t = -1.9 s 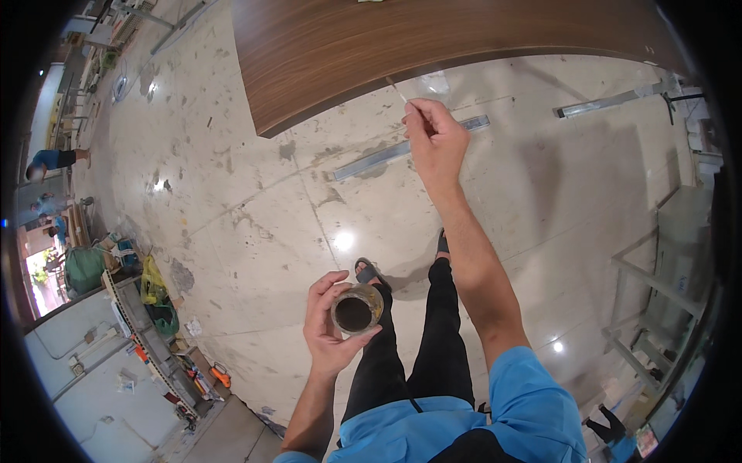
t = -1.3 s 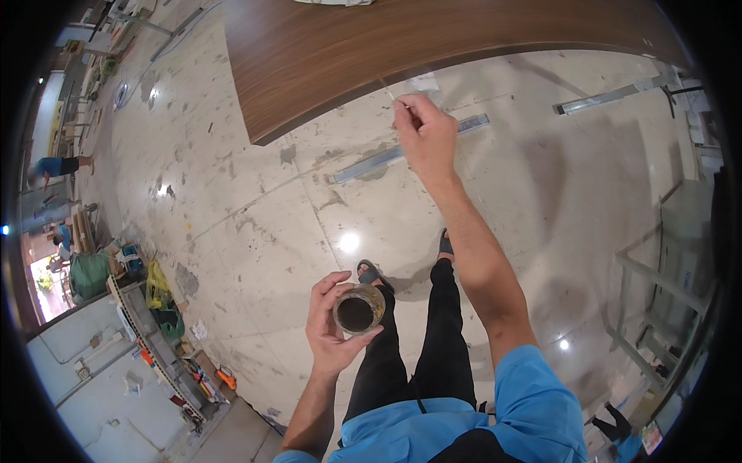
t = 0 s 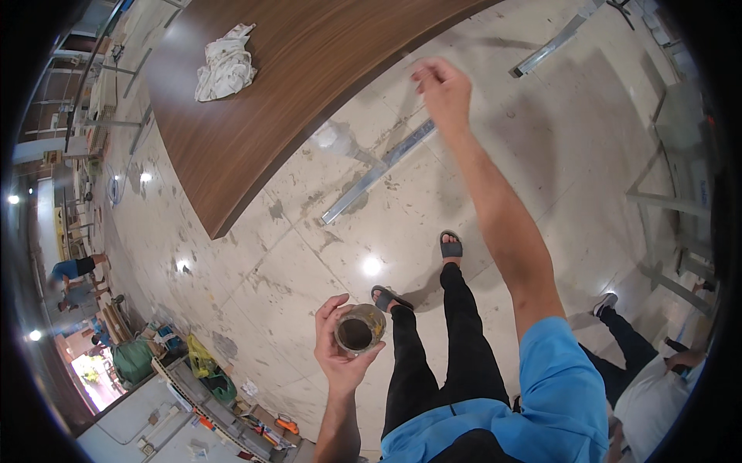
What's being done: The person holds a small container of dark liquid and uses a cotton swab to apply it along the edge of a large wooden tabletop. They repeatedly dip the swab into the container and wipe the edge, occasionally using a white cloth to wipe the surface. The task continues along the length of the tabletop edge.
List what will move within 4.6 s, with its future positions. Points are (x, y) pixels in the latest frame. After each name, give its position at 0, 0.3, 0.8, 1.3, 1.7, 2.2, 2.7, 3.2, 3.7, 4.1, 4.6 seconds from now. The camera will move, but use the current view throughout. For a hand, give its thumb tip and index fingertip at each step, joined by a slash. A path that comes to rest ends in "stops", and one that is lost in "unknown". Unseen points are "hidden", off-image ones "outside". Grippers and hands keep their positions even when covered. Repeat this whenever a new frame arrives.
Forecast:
small jar of dark liquid: (358, 330) (366, 330) (369, 327) (364, 331) (352, 334) (333, 339) (311, 348) (306, 350) (305, 354) (299, 358) (296, 358)
cotton swab: (409, 64) (417, 54) (469, 26) (472, 26) (417, 57) (321, 136) (273, 175) (309, 143) (255, 208) (252, 213) (203, 137)
crumpled white cloth: (226, 67) (226, 67) (226, 67) (226, 67) (226, 67) (226, 67) (226, 67) (226, 67) (226, 67) (226, 67) (218, 86)
left hand: (387, 341)/(351, 307) (395, 342)/(360, 308) (398, 339)/(362, 303) (394, 343)/(354, 307) (382, 349)/(341, 313) (360, 348)/(322, 319) (335, 356)/(300, 331) (329, 356)/(293, 333) (329, 360)/(291, 337) (322, 364)/(287, 342) (319, 363)/(283, 343)
right hand: (419, 68)/(414, 67) (427, 61)/(423, 62) (473, 33)/(471, 33) (476, 35)/(477, 34) (421, 66)/(420, 66) (326, 144)/(324, 143) (281, 185)/(280, 185) (313, 149)/(311, 151) (260, 214)/(261, 213) (256, 218)/(255, 218) (210, 139)/(215, 134)

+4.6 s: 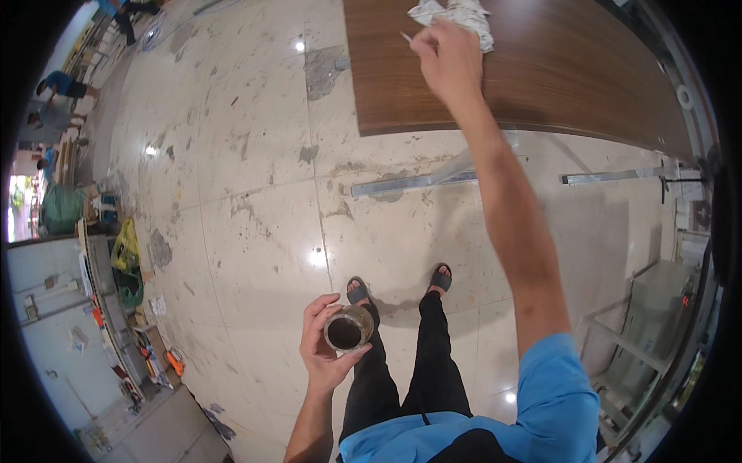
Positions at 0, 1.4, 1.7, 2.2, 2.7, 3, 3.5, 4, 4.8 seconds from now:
small jar of dark liquid: (348, 330) (246, 360) (359, 294) (615, 184) (647, 196) (671, 210) (680, 216) (685, 213) (682, 208)
cotton swab: (408, 38) hidden hidden hidden (677, 166) (700, 214) (693, 219) (694, 217) (698, 211)
crumpled white cloth: (459, 19) (297, 294) (551, 229) (603, 75) (606, 80) stops
left hand: (374, 345)/(341, 307) (278, 371)/(230, 321) (384, 317)/(349, 249) (625, 208)/(600, 158) (647, 216)/(647, 177) (668, 226)/(674, 195) (676, 229)/(683, 204) (682, 226)/(687, 200) (680, 220)/(685, 196)
right hand: (415, 46)/(421, 47) (310, 282)/(313, 280) (560, 219)/(556, 222) (614, 91)/(616, 89) (679, 172)/(678, 168) (702, 219)/(704, 214) stops

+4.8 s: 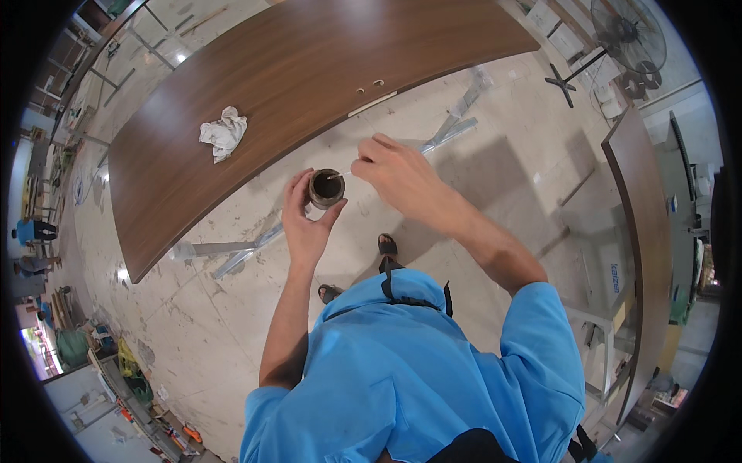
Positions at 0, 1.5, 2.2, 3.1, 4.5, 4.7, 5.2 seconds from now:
small jar of dark liquid: (326, 189) (354, 208) (354, 215) (347, 225) (330, 243) (327, 247) (315, 254)
cotton swab: (341, 175) (412, 96) (382, 112) (369, 116) (316, 147) (334, 136) (300, 158)
left hand: (341, 202)/(316, 173) (367, 222)/(351, 194) (368, 229)/(350, 200) (362, 238)/(341, 210) (347, 253)/(324, 228) (342, 257)/(320, 232) (331, 264)/(307, 239)
right hand: (373, 179)/(365, 173) (414, 103)/(414, 101) (390, 115)/(389, 112) (366, 126)/(367, 123) (331, 148)/(329, 145) (332, 147)/(330, 143) (304, 165)/(303, 162)

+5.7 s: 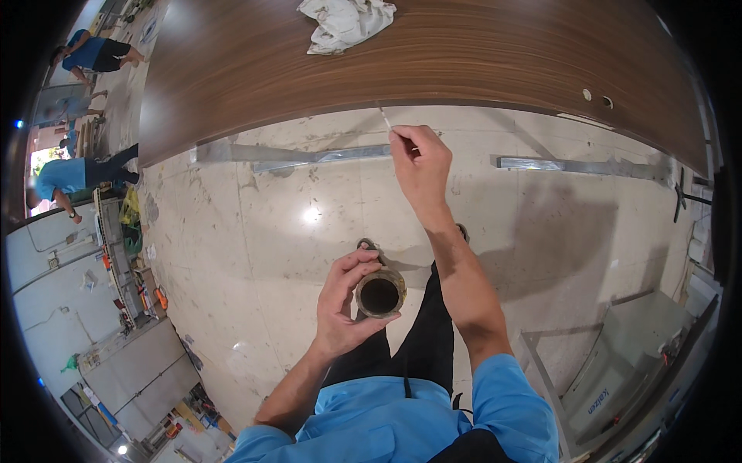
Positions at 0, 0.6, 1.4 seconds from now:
small jar of dark liquid: (380, 293) (340, 290) (289, 286)
cotton swab: (386, 120) (401, 116) (352, 120)
left hand: (398, 317)/(379, 266) (357, 313)/(338, 264) (309, 310)/(285, 264)
right hand: (403, 137)/(402, 131) (397, 133)/(398, 126) (350, 134)/(352, 130)

